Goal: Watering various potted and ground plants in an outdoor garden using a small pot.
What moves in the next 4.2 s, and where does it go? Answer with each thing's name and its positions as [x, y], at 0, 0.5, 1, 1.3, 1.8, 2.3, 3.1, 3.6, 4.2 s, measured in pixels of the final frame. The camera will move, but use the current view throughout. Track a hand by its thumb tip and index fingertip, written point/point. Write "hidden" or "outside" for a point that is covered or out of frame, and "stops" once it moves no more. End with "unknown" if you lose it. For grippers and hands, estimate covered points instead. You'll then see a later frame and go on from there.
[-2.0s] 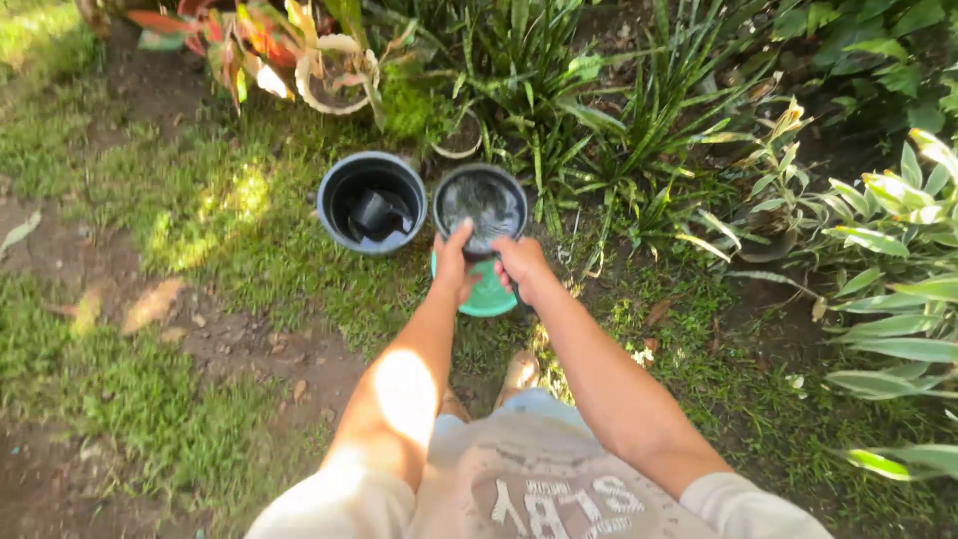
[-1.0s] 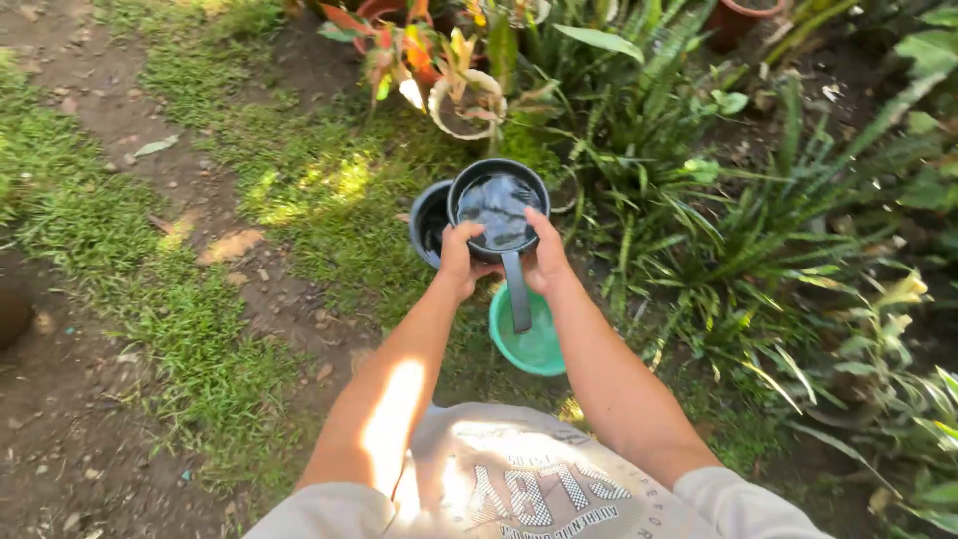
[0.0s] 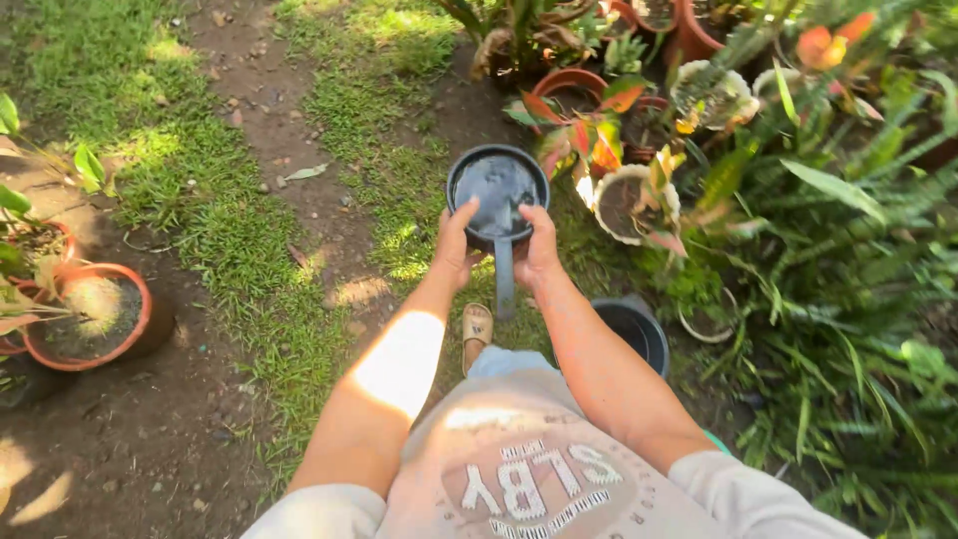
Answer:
dark gray water dipper with handle: [498, 195] [427, 43] outside outside outside outside outside outside outside
left hand: [472, 205]/[468, 204] [402, 47]/[411, 62] outside outside outside outside outside outside outside
right hand: [525, 206]/[505, 201] [450, 48]/[441, 48] outside outside outside outside outside outside outside

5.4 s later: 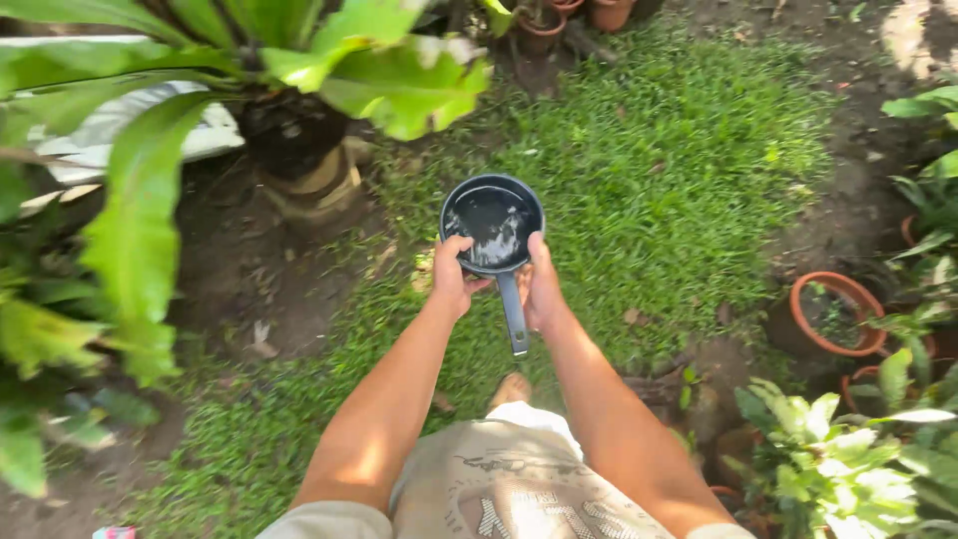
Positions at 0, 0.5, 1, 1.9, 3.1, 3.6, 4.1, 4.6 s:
dark gray water dipper with handle: [491, 225] [604, 137] [662, 30] outside outside outside outside outside
left hand: [467, 239]/[463, 236] [579, 153]/[574, 155] [630, 10]/[635, 29] outside outside outside outside outside
right hand: [537, 235]/[505, 235] [623, 143]/[612, 160] [658, 58]/[646, 66] outside outside outside outside outside

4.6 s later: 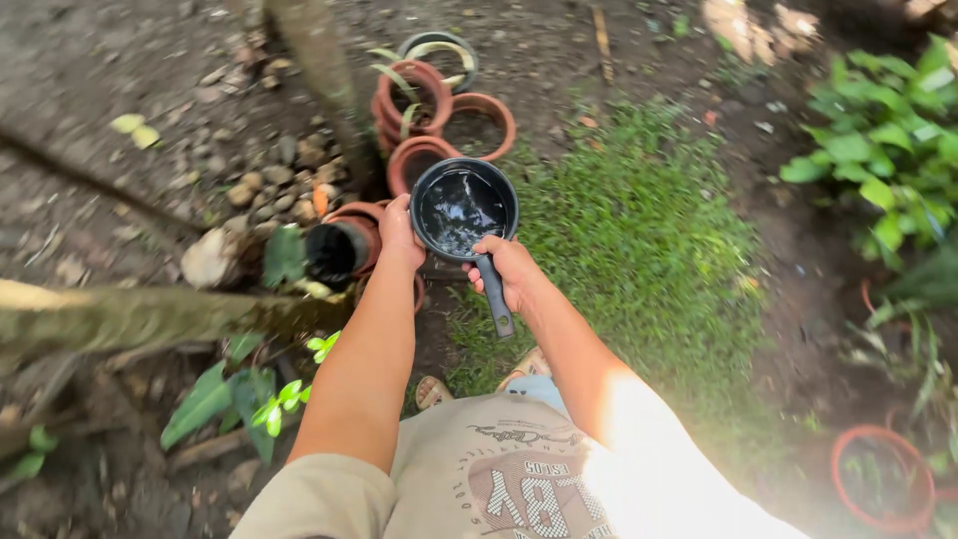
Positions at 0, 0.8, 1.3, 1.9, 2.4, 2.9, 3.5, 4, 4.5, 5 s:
dark gray water dipper with handle: [464, 210] [758, 211] [905, 227] outside outside outside outside outside outside outside
left hand: [412, 193]/[419, 197] [703, 169]/[712, 175] [825, 183]/[833, 195] outside outside outside outside outside outside outside
right hand: [477, 247]/[473, 250] [749, 244]/[732, 249] [886, 250]/[868, 250] outside outside outside outside outside outside outside

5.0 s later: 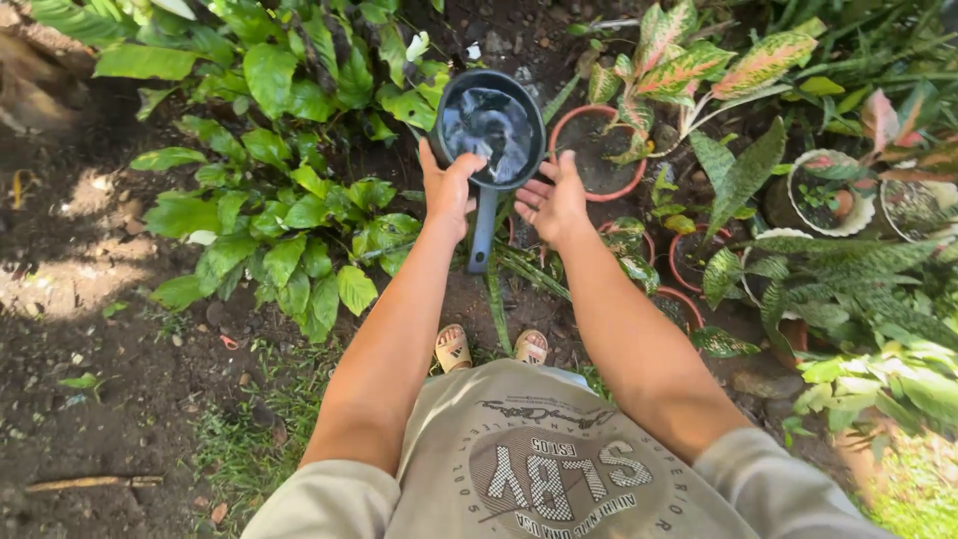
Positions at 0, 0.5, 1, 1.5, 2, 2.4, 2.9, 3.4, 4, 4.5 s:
dark gray water dipper with handle: [488, 130] [451, 114] [481, 119] [440, 142] [447, 138] [434, 134] [572, 163] [712, 180] [743, 171] [769, 159]
left hand: [481, 156]/[424, 134] [437, 137]/[407, 130] [468, 146]/[418, 116] [426, 165]/[389, 151] [434, 162]/[370, 127] [412, 153]/[407, 147] [549, 175]/[521, 146] [695, 196]/[645, 138] [732, 186]/[670, 150] [757, 176]/[694, 121]
right hand: [567, 151]/[536, 162] [512, 122]/[500, 124] [518, 152]/[510, 157] [505, 141]/[501, 149] [504, 154]/[488, 154] [498, 124]/[493, 137] [632, 180]/[622, 183] [703, 194]/[694, 188] [755, 175]/[737, 169] [766, 185]/[748, 169]

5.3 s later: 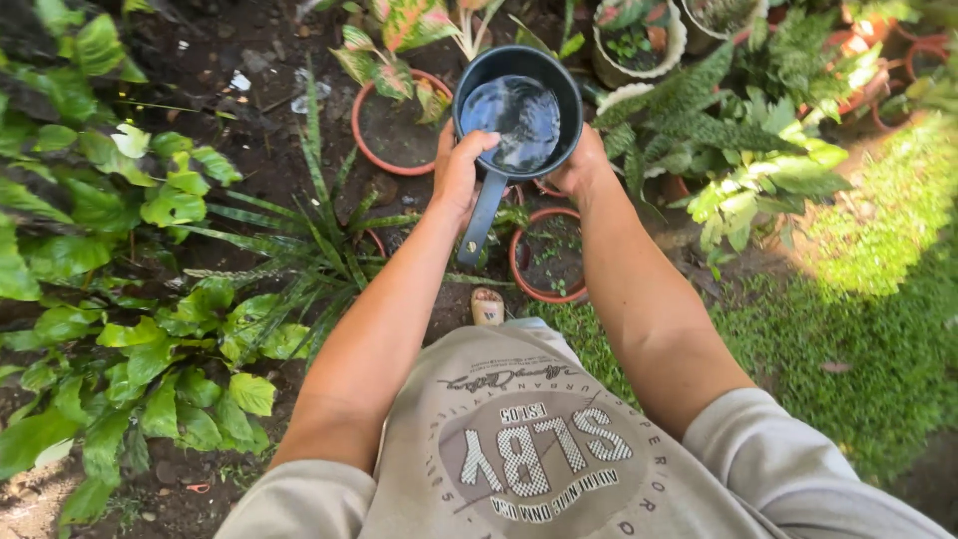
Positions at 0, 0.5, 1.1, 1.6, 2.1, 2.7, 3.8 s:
dark gray water dipper with handle: [518, 114] [596, 166] [537, 139] [300, 177] [185, 247] [98, 260] [167, 295]
left hand: [489, 133]/[474, 111] [582, 188]/[531, 113] [504, 160]/[501, 137] [285, 216]/[274, 195] [191, 279]/[94, 281] [83, 305]/[69, 287] [174, 336]/[155, 328]
right hand: [551, 107]/[530, 109] [597, 168]/[579, 163] [584, 117]/[556, 117] [392, 167]/[388, 179] [250, 223]/[244, 228] [170, 194]/[162, 203] [192, 236]/[181, 251]

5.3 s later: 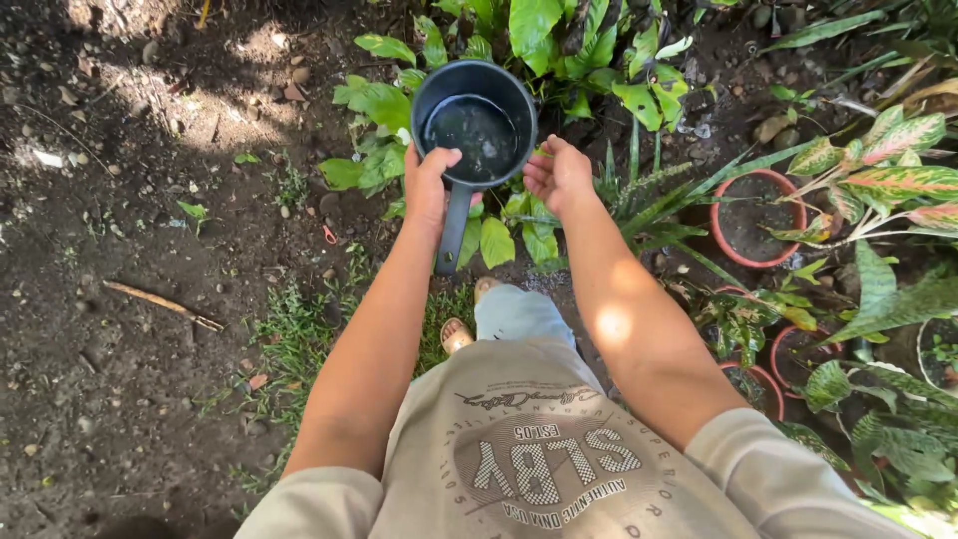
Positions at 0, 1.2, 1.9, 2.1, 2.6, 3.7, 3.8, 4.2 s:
dark gray water dipper with handle: [473, 124] outside outside outside outside outside outside outside
left hand: [453, 155]/[436, 133] outside outside outside outside outside outside outside
right hand: [552, 137]/[542, 146] outside/[500, 7] outside outside/[485, 1] outside outside outside/[507, 7] [500, 12]/[495, 12]

